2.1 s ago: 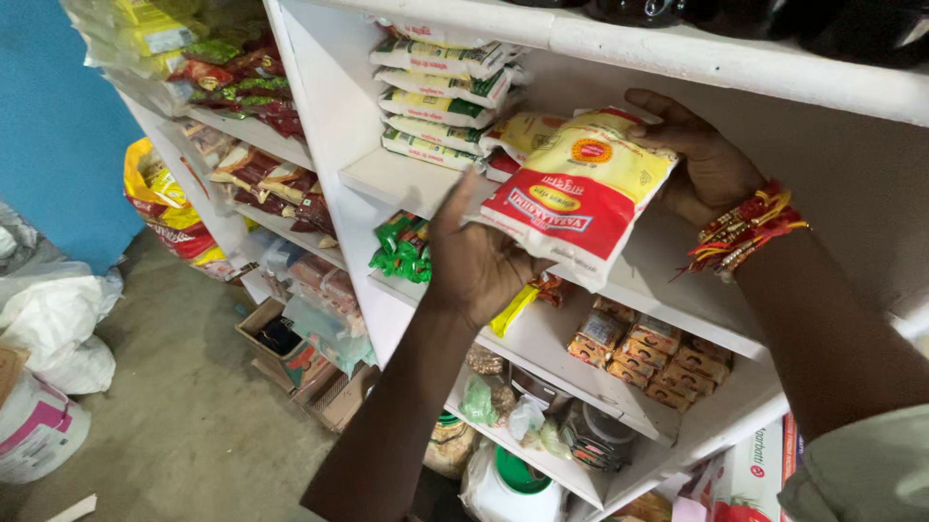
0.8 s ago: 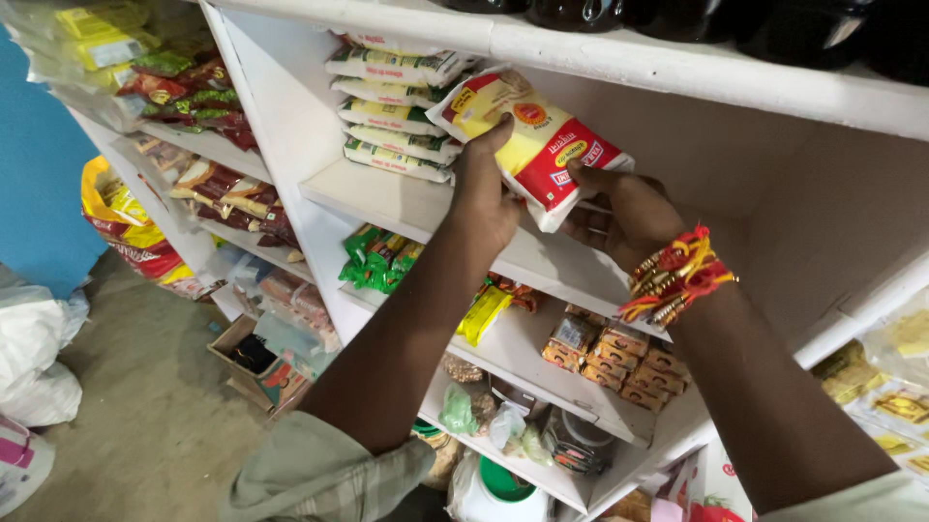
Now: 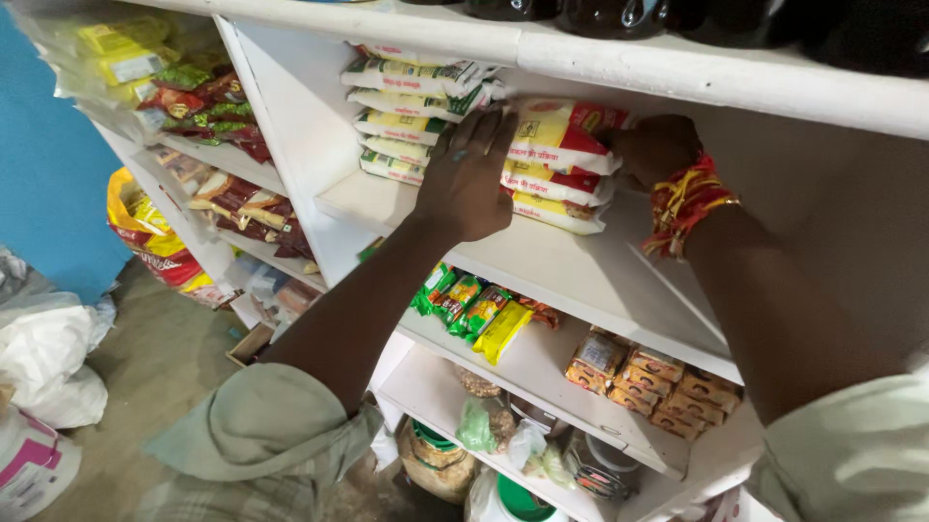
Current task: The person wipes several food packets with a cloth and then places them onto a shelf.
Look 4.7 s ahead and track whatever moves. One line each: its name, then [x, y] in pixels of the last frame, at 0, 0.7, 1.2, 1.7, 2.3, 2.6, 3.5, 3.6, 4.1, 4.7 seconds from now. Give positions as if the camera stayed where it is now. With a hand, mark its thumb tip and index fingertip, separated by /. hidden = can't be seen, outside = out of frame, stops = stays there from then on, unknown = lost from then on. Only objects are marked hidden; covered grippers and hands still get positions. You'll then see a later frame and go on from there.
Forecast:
red and yellow sago packet: [563, 136] [545, 67] hidden hidden hidden hidden hidden hidden hidden hidden
left hand: [500, 197]/[508, 109] [473, 352]/[450, 289] outside outside outside outside outside outside outside outside
right hand: [601, 143]/[620, 144] [579, 154]/[588, 110] outside outside outside outside outside outside outside outside

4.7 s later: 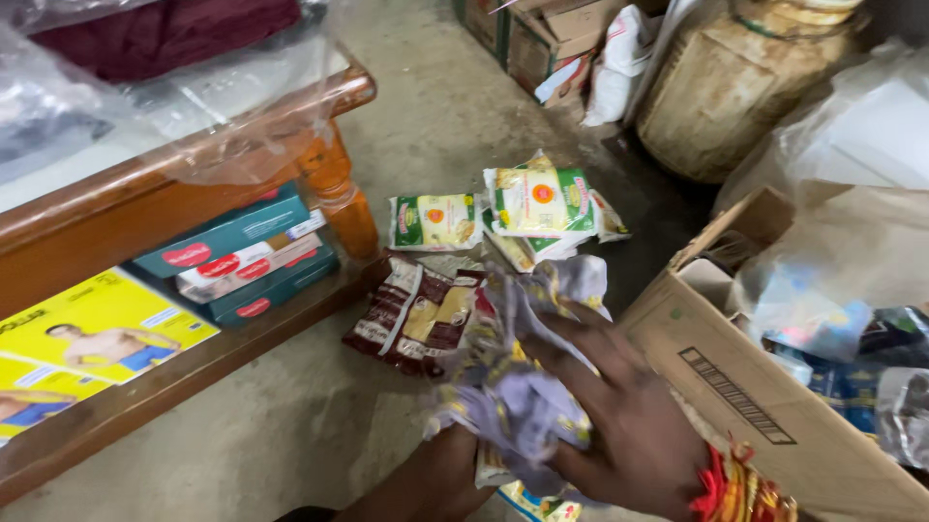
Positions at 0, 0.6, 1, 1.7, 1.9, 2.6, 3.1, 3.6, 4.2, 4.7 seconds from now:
red and yellow sago packet: [491, 391] [497, 432] [508, 405] [472, 384] [466, 386] [501, 387] [504, 392] [551, 363] [548, 384] [506, 364]
purple and yellow cloth: [523, 370] [520, 346] [539, 349] [516, 366] [505, 362] [534, 337] [535, 340] [568, 394] [611, 372] [635, 332]
left hand: [527, 393]/[553, 377] [489, 374]/[527, 368] [471, 378]/[512, 367] [451, 362]/[503, 353] [445, 364]/[495, 360] [448, 362]/[498, 350] [453, 374]/[497, 362] [499, 394]/[529, 383] [504, 348]/[545, 361] [496, 349]/[506, 339]
right hand: [550, 438]/[534, 346] [570, 417]/[554, 331] [571, 387]/[566, 315] [547, 442]/[534, 362] [553, 415]/[526, 350] [585, 382]/[574, 303] [584, 385]/[578, 311] [557, 404]/[554, 357] [608, 384]/[574, 367] [617, 339]/[624, 309]

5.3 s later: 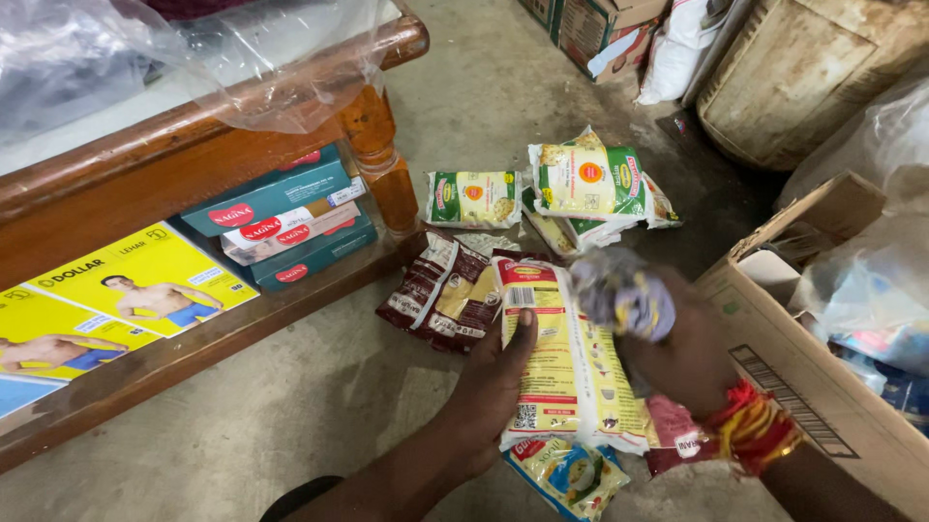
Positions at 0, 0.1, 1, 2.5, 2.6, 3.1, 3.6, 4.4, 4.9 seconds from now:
red and yellow sago packet: [569, 355] [570, 353] [560, 363] [626, 330] [625, 332] [595, 327] [560, 313] [584, 347] [572, 339]
purple and yellow cloth: [621, 294] [663, 283] [589, 322] [695, 396] [708, 395] [702, 362] [614, 338] [643, 335] [623, 371]
left hand: [526, 311]/[553, 317] [530, 313]/[555, 314] [534, 311]/[562, 305] [497, 274]/[501, 282] [490, 269]/[513, 288] [551, 314]/[554, 288] [574, 332]/[575, 305] [552, 321]/[556, 310] [548, 314]/[558, 314]
right hand: [621, 335]/[625, 272] [640, 307]/[656, 255] [597, 368]/[581, 297] [704, 354]/[685, 355] [711, 369]/[695, 366] [697, 335]/[681, 323] [585, 406]/[592, 319] [630, 350]/[636, 296] [590, 406]/[605, 328]

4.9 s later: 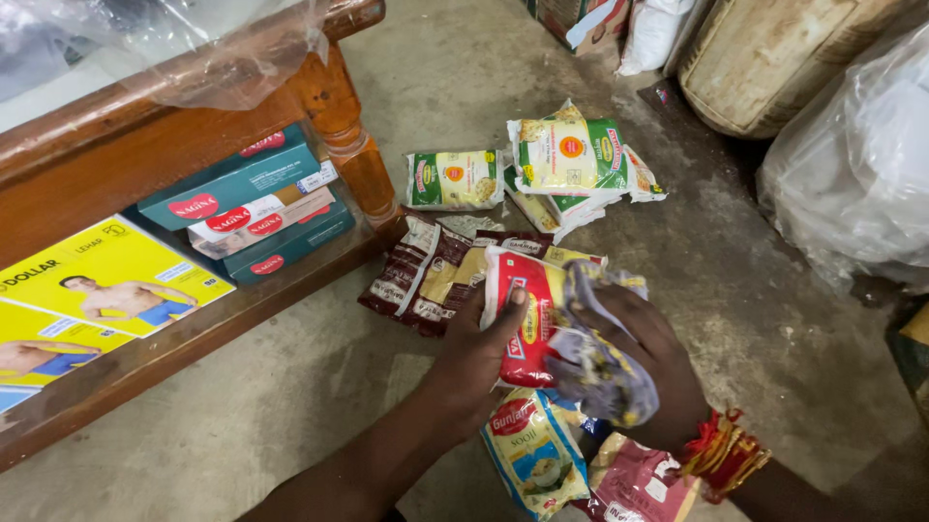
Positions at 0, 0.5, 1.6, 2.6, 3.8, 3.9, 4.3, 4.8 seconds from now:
red and yellow sago packet: [544, 319] [560, 257] hidden hidden hidden hidden hidden hidden
purple and yellow cloth: [599, 348] [642, 342] stops
left hand: [518, 295]/[530, 294] [504, 234]/[518, 224] unknown
right hand: [566, 385]/[576, 306] [716, 420]/[671, 295] unknown

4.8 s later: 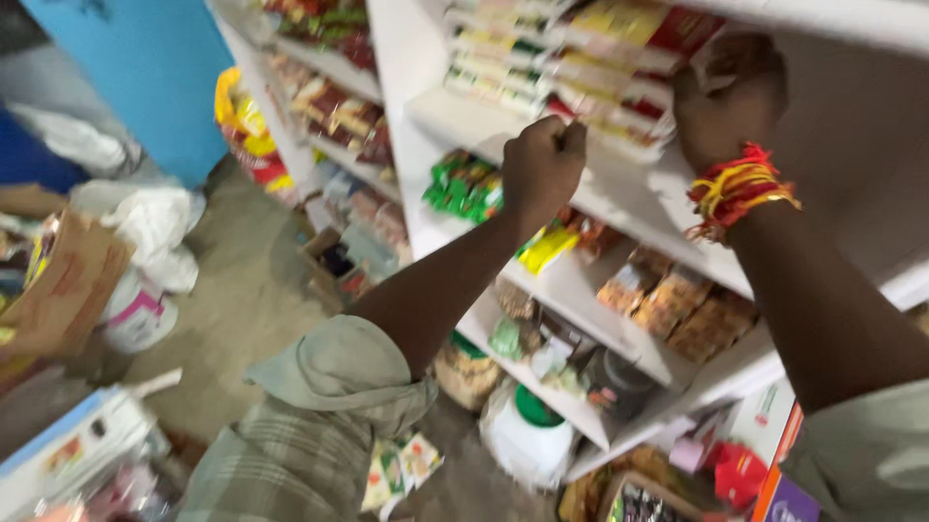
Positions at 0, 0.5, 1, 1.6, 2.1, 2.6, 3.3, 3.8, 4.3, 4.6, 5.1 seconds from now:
green and yellow sago packet: [411, 458] [411, 458] [411, 458] [411, 458] [411, 458] [403, 461] outside outside outside outside outside
left hand: [582, 120]/[567, 152] [404, 475]/[393, 492] outside outside outside outside/[403, 503] outside outside outside outside outside
right hand: [683, 72]/[718, 51] [461, 486]/[469, 460] outside outside outside outside outside outside outside outside outside

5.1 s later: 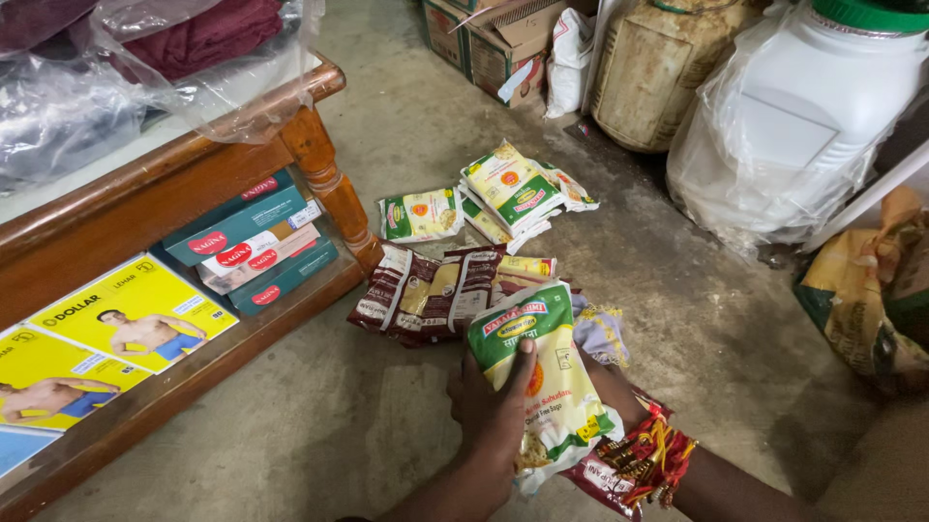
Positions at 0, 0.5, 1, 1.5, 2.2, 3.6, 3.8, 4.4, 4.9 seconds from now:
purple and yellow cloth: [598, 334] [604, 347] [547, 350] [570, 344] [552, 362] [555, 396] [585, 396] [570, 407] [557, 389]
green and yellow sago packet: [541, 380] [529, 398] [483, 352] [502, 356] [499, 332] [509, 343] [514, 349] [518, 350] [533, 329]
left hand: [528, 342]/[499, 341] [514, 355]/[501, 347] [502, 347]/[500, 346] [525, 371]/[523, 345] [512, 350]/[516, 342] [485, 328]/[499, 325] [487, 328]/[502, 321] [502, 331]/[510, 321] [507, 337]/[523, 324]
right hand: [548, 392]/[548, 342] [572, 342]/[572, 344] [530, 428]/[533, 363] [541, 377]/[535, 354] [548, 418]/[534, 369] [581, 447]/[543, 406] [583, 425]/[582, 355] [567, 447]/[551, 383] [560, 436]/[537, 369]

